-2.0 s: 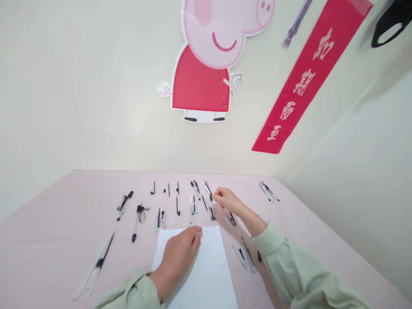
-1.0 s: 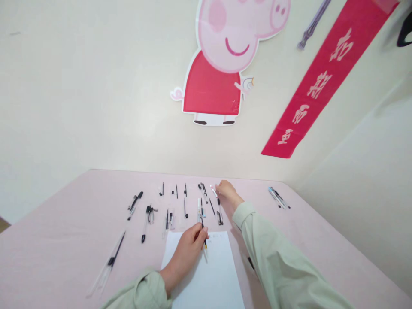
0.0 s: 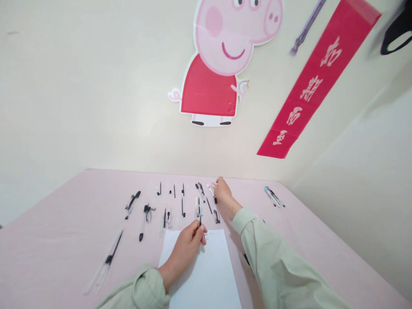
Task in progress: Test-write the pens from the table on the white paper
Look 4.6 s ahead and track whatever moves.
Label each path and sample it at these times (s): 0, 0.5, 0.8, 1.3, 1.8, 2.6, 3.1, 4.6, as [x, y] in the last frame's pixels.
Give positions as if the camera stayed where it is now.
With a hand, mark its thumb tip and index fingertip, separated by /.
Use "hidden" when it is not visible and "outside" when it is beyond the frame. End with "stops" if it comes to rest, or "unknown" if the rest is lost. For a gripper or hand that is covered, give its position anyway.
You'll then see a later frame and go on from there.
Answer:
black ink refill: [200, 227] [200, 226] [201, 228] [197, 230] [197, 229] [193, 228] [191, 237] [194, 244]
translucent pink pen grip: [216, 183] [215, 189] [220, 210] [206, 236] [205, 235] [202, 229] [199, 237] [205, 244]
white pen barrel with pink print: [212, 191] [212, 191] [212, 191] [212, 191] [210, 190] [212, 246] hidden [222, 253]
left hand: [205, 225]/[206, 234] [206, 226]/[206, 234] [205, 226]/[207, 233] [208, 226]/[205, 233] [206, 226]/[203, 233] [200, 219]/[199, 231] [201, 236]/[201, 235] [205, 245]/[201, 249]
right hand: [216, 186]/[214, 184] [215, 188]/[214, 188] [218, 209]/[217, 206] [208, 232]/[209, 230] [213, 191]/[213, 191] [219, 247]/[218, 249] [205, 245]/[202, 247] [207, 248]/[203, 241]

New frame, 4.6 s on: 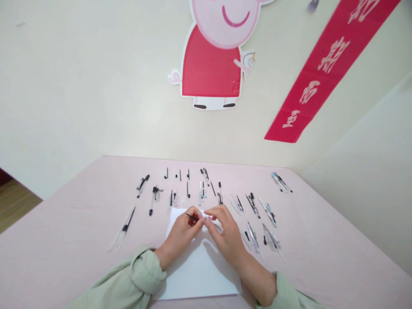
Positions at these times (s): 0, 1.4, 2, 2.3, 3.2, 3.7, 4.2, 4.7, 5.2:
black ink refill: [195, 219] [225, 209] [225, 209] [222, 211] [232, 205] [222, 218] [220, 219] [216, 215] [213, 211]
translucent pink pen grip: [205, 219] [204, 221] [203, 222] [203, 220] [201, 214] [197, 209] [199, 210] [203, 212] [201, 209]
left hand: [205, 220]/[202, 223] [207, 223]/[211, 223] [207, 225]/[211, 223] [208, 225]/[211, 223] [205, 216]/[205, 215] [195, 204]/[195, 209] [197, 206]/[197, 210] [202, 212]/[199, 211] [199, 211]/[196, 206]
right hand: [206, 221]/[203, 216] [222, 209]/[217, 210] [220, 209]/[216, 212] [219, 210]/[214, 213] [225, 206]/[221, 205] [220, 216]/[219, 217] [217, 218]/[216, 219] [214, 217]/[211, 214] [220, 217]/[220, 214]

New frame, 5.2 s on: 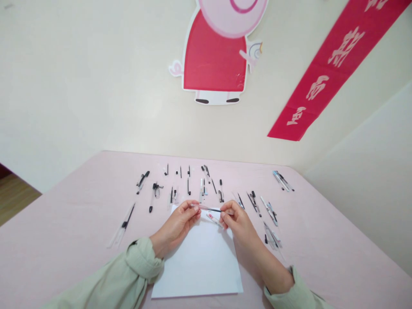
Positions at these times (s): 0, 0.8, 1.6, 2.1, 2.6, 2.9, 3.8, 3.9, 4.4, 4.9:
black ink refill: [214, 209] [209, 213] [210, 208] [209, 210] [207, 206] [206, 205] [206, 204] [206, 204] [206, 205] [206, 208]
white pen barrel with pink print: [215, 220] [215, 220] [215, 220] [215, 220] [215, 220] [215, 223] [232, 210] [232, 210] [233, 210] [223, 213]
left hand: [200, 209]/[197, 204] [205, 212]/[203, 210] [199, 207]/[199, 205] [200, 206]/[199, 205] [198, 204]/[198, 203] [197, 203]/[197, 203] [194, 203]/[194, 202] [194, 203]/[194, 202] [194, 203]/[194, 202] [200, 206]/[199, 205]
right hand: [221, 215]/[221, 213] [217, 216]/[216, 218] [219, 214]/[221, 221] [220, 213]/[221, 225] [228, 207]/[221, 216] [218, 224]/[216, 222] [233, 213]/[230, 213] [232, 213]/[230, 213] [232, 213]/[229, 213] [224, 216]/[221, 216]

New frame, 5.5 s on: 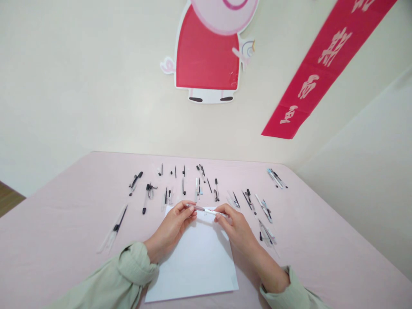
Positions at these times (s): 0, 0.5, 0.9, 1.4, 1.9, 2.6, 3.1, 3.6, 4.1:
left hand: [196, 208]/[194, 205] [194, 206]/[195, 202] [191, 202]/[196, 199] stops

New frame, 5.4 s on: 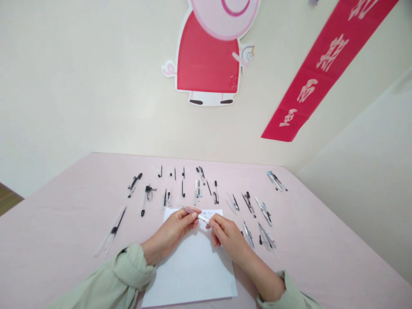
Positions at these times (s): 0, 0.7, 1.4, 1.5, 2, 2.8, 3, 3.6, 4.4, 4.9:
white pen barrel with pink print: [207, 221] [208, 219] [210, 221] [210, 221] [208, 219] [210, 212] [210, 210] [212, 209] [218, 207] [218, 208]
left hand: [198, 214]/[200, 212] [190, 204]/[198, 204] [190, 205]/[198, 204] [190, 205]/[198, 204] [188, 204]/[197, 206] [188, 205]/[197, 205] [188, 204]/[196, 205] [192, 208]/[197, 204] [198, 214]/[198, 209] [195, 210]/[194, 210]
right hand: [210, 221]/[208, 231] [212, 220]/[211, 231] [213, 217]/[209, 232] [213, 217]/[209, 231] [209, 220]/[204, 225] [222, 211]/[214, 210] [223, 210]/[214, 208] [224, 209]/[218, 206] [231, 203]/[217, 204] [230, 203]/[218, 204]

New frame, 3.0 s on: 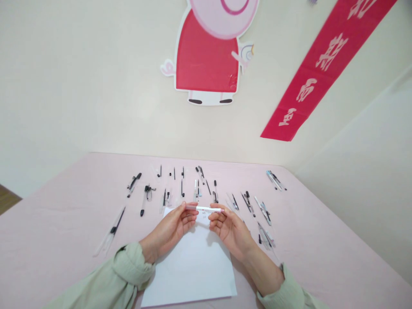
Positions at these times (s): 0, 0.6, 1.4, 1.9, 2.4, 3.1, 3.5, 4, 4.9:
translucent pink pen grip: [191, 208] [193, 209] [198, 210] [199, 209] [199, 210] [200, 209] [200, 209] [218, 210] [214, 215]
white pen barrel with pink print: [209, 209] [212, 209] [217, 207] [217, 208] [218, 207] [219, 206] [218, 207] [238, 217] [230, 215]
left hand: [187, 204]/[195, 205] [191, 208]/[196, 204] [197, 213]/[198, 208] [194, 210]/[193, 209] [195, 210]/[193, 210] [195, 212]/[193, 209] [195, 213]/[193, 210] [203, 223]/[201, 218] [204, 247]/[212, 237]
right hand: [222, 210]/[213, 207] [223, 208]/[217, 206] [230, 202]/[216, 204] [229, 203]/[217, 204] [229, 202]/[219, 203] [231, 202]/[219, 202] [230, 202]/[221, 203] [222, 207]/[218, 210] [214, 213]/[215, 216]

